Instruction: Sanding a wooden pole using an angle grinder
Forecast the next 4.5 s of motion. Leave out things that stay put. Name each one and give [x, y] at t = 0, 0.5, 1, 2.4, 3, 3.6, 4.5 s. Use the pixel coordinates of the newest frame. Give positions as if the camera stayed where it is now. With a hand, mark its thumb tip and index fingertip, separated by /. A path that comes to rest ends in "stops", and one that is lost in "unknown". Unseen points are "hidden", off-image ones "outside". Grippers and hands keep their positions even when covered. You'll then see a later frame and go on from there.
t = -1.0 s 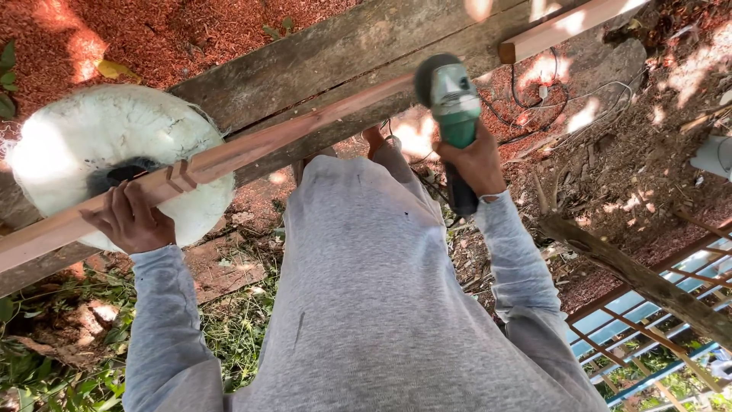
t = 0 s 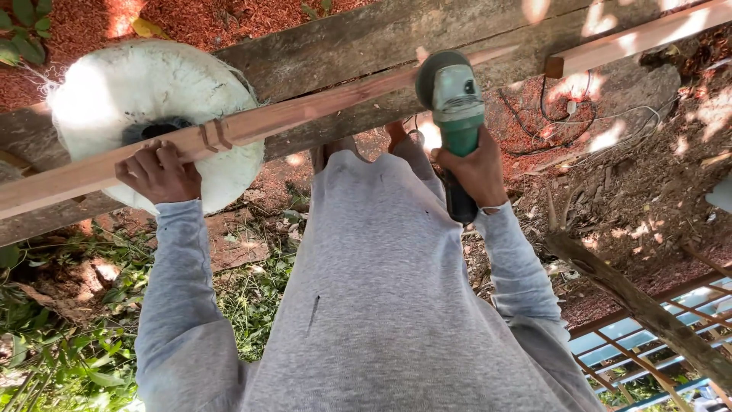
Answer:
green angle grinder: [457, 124] [446, 120] [522, 104] [524, 105] [465, 118] [486, 112] [459, 117]
left hand: [157, 148]/[168, 154] [156, 152]/[166, 153] [166, 155]/[169, 153] [165, 153]/[167, 150] [170, 145]/[168, 132] [170, 141]/[166, 134] [176, 156]/[171, 131]
right hand: [434, 153]/[458, 139] [426, 150]/[448, 131] [489, 127]/[510, 117] [493, 129]/[513, 118] [445, 151]/[464, 132] [463, 142]/[480, 126] [440, 148]/[461, 128]

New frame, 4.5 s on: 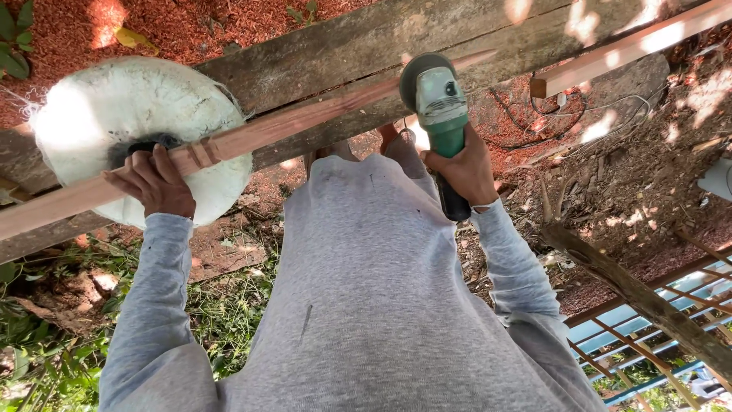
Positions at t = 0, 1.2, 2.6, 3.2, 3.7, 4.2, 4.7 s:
green angle grinder: [443, 124] [504, 111] [527, 100] [425, 134] [454, 127] [522, 111] [439, 136]
left hand: [163, 171]/[156, 147] [159, 170]/[155, 146] [160, 167]/[160, 154] [162, 187]/[155, 156] [166, 188]/[156, 157] [167, 189]/[154, 160] [160, 180]/[156, 167]
right hand: [425, 155]/[445, 134] [473, 141]/[493, 128] [494, 122]/[514, 114] [409, 165]/[427, 142] [436, 157]/[453, 138] [490, 132]/[511, 122] [421, 167]/[443, 146]

